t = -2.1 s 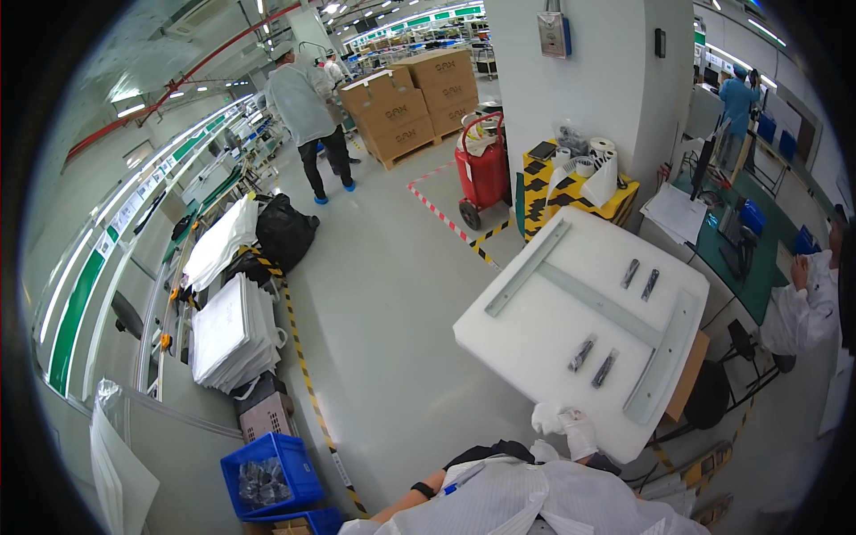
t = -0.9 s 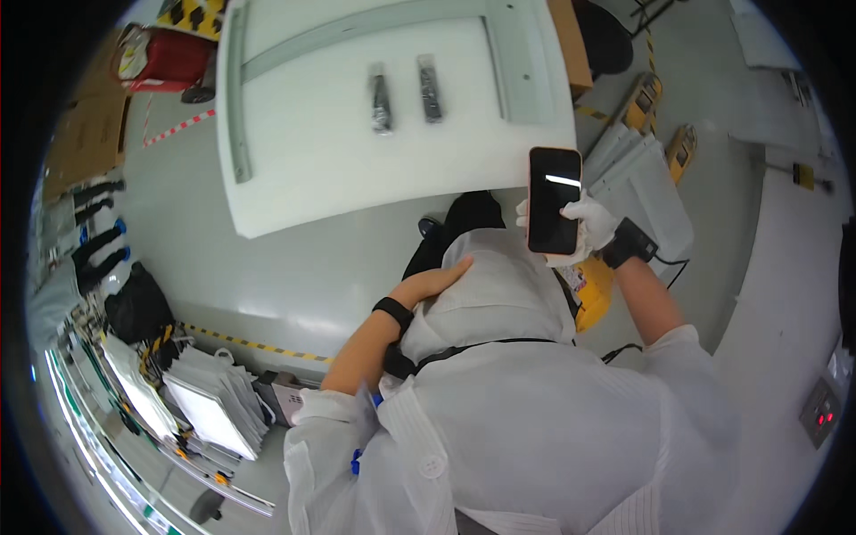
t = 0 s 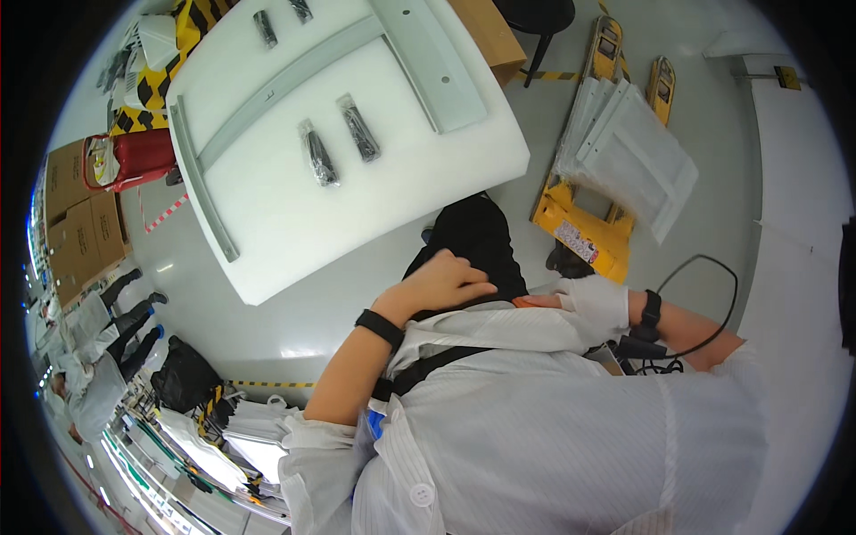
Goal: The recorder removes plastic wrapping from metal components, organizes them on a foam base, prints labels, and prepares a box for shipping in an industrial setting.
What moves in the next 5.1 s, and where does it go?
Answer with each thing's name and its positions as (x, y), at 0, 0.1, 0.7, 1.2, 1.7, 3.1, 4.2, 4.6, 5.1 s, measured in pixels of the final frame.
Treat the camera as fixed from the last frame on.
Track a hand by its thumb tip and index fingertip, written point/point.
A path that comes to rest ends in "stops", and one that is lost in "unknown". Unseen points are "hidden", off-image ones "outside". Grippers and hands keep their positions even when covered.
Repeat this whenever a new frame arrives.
white foam tray with metal parts: (328, 107) (328, 107) (328, 107) (328, 107) (328, 107) (328, 107) (328, 107) (307, 92) (308, 99)
left hand: (489, 286)/(472, 294) (489, 278)/(469, 287) (447, 299)/(453, 290) (372, 271)/(369, 239) (314, 304)/(297, 295) (272, 308)/(278, 285) (419, 93)/(377, 68) (441, 73)/(412, 48) (466, 129)/(424, 79)
right hand: (555, 329)/(521, 294) (539, 307)/(509, 283) (564, 238)/(560, 222) (390, 166)/(369, 182) (325, 302)/(330, 280) (314, 338)/(320, 329) (460, 60)/(472, 54) (451, 66)/(465, 41) (463, 138)/(461, 127)

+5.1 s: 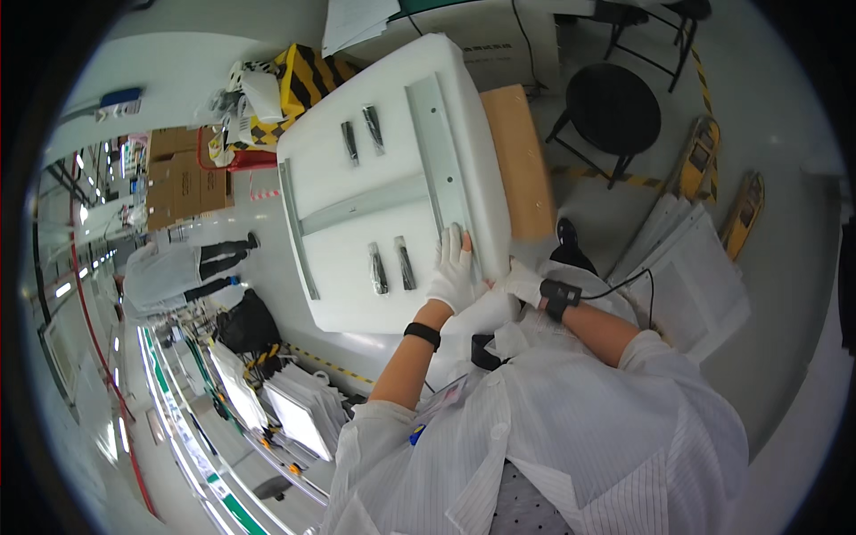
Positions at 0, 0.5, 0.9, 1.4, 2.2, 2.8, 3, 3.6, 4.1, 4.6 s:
left hand: (486, 280)/(463, 232) (482, 279)/(464, 231) (496, 263)/(473, 230) (474, 229)/(462, 201) (475, 222)/(470, 198) (488, 207)/(480, 195) (478, 245)/(460, 232) (489, 305)/(490, 298) (497, 316)/(489, 305) (457, 334)/(461, 326)
right hand: (486, 282)/(496, 263) (489, 286)/(490, 272) (490, 213)/(518, 183) (472, 185)/(475, 192) (457, 177)/(453, 142) (473, 180)/(447, 120) (471, 179)/(435, 115) (466, 281)/(461, 223) (463, 259)/(455, 203) (461, 259)/(453, 212)

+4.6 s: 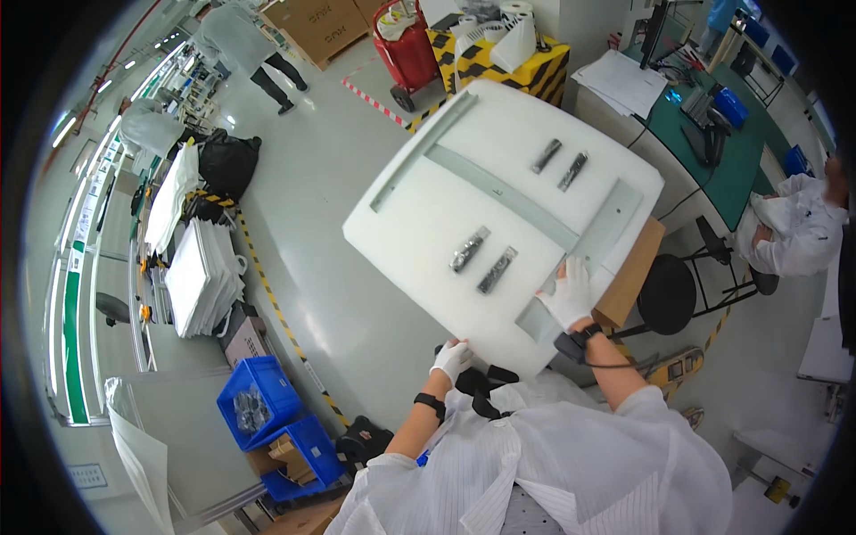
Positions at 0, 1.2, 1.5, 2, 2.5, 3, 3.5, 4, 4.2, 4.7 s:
white foam tray with metal parts: (506, 211) (502, 209) (491, 208) (524, 200) (528, 232) (524, 207) (518, 203) (519, 210) (516, 207) (540, 207)
left hand: (459, 341)/(463, 338) (405, 293)/(415, 295) (393, 294)/(400, 293) (377, 196)/(379, 193) (413, 197)/(412, 184) (402, 194)/(404, 196) (397, 213)/(389, 211) (399, 212)/(386, 210) (397, 212)/(381, 209) (330, 230)/(334, 228)
right hand: (539, 292)/(566, 258) (582, 127)/(599, 139) (595, 124)/(611, 140) (667, 210)/(678, 231) (659, 285)/(655, 306) (657, 275)/(654, 296) (586, 147)/(599, 153) (592, 153)/(602, 163) (579, 167)/(603, 158) (429, 222)/(451, 199)

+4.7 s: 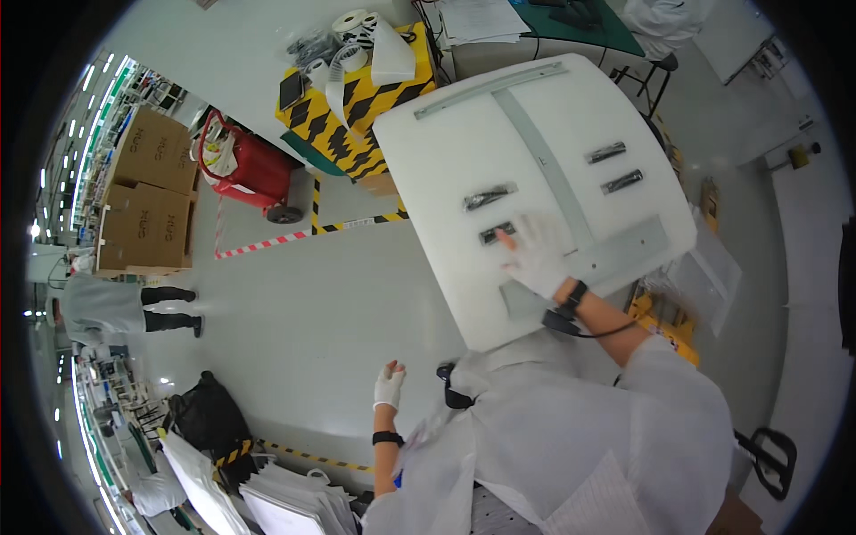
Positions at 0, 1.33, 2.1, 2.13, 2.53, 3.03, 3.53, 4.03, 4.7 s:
small roll of wide barcode labels: (318, 72) (318, 72) (334, 72) stops
left hand: (401, 366)/(396, 360) (319, 137)/(319, 136) (326, 101)/(321, 105) (324, 103)/(319, 106) (329, 90)/(326, 82) (347, 79)/(339, 74) (344, 73)/(340, 71) (343, 75)/(340, 74) (344, 76)/(339, 64)
right hand: (509, 261)/(508, 224) (372, 135)/(393, 132) (346, 92)/(362, 93) (344, 92)/(360, 93) (349, 81)/(359, 83) (378, 88)/(380, 95) (384, 100)/(384, 101) stops

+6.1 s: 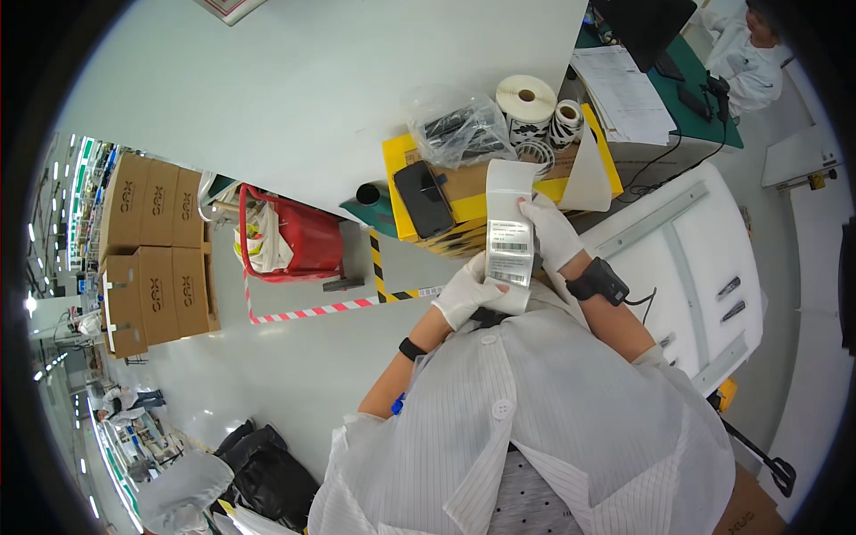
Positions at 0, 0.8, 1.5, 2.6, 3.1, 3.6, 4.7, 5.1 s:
small roll of wide barcode labels: (503, 297) (509, 298) (515, 299) (514, 294) (517, 293) (517, 296) (462, 190) (458, 174)
single barcode label: (510, 238) (515, 248) (508, 252) hidden hidden hidden (606, 230) (623, 317)
left hand: (506, 289)/(509, 255) (503, 272)/(510, 267) (509, 277)/(514, 266) (512, 277)/(513, 271) (511, 278)/(513, 271) (511, 278)/(513, 271) (469, 199)/(464, 183) (471, 176)/(454, 162)
right hand: (520, 202)/(508, 196) (526, 218)/(520, 220) (515, 271)/(517, 263) (519, 264)/(519, 260) (521, 262)/(522, 260) (520, 263)/(520, 260) (628, 235)/(618, 227) (638, 317)/(633, 307)

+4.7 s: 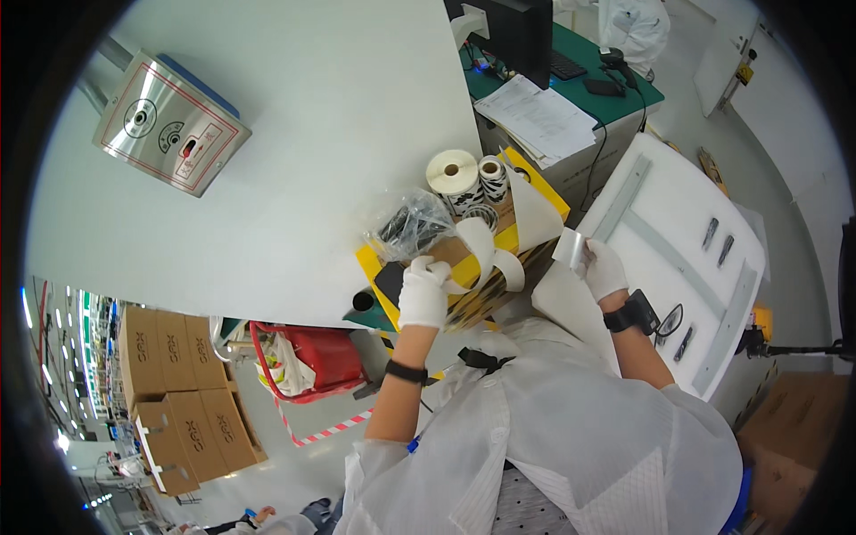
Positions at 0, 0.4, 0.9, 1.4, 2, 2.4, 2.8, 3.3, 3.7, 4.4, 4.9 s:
white foam tray with metal parts: (675, 254) (675, 254) (675, 254) (675, 254) (663, 275) (651, 277) (652, 282) (664, 278) (667, 279) stops
small roll of wide barcode labels: (433, 272) (426, 260) (443, 257) (443, 257) (443, 257) hidden hidden hidden hidden hidden hidden
single barcode label: (570, 249) (619, 315) (649, 319) (641, 336) (722, 325) (715, 284) (709, 282) stops
left hand: (442, 277)/(433, 265) (437, 257)/(419, 251) (485, 285)/(480, 265) (627, 342)/(630, 335) (615, 334)/(617, 335) (634, 375)/(637, 373) (636, 419)/(640, 415) (664, 413)/(666, 406) (686, 403)/(685, 395) stops
right hand: (590, 243)/(579, 241) (632, 309)/(624, 302) (665, 321)/(657, 319) (661, 356)/(668, 337) (732, 324)/(732, 322) (725, 282)/(724, 282) (718, 276)/(715, 274) (717, 279)/(712, 277) (712, 278)/(708, 276) (710, 277)/(707, 275) (714, 284)/(716, 271)

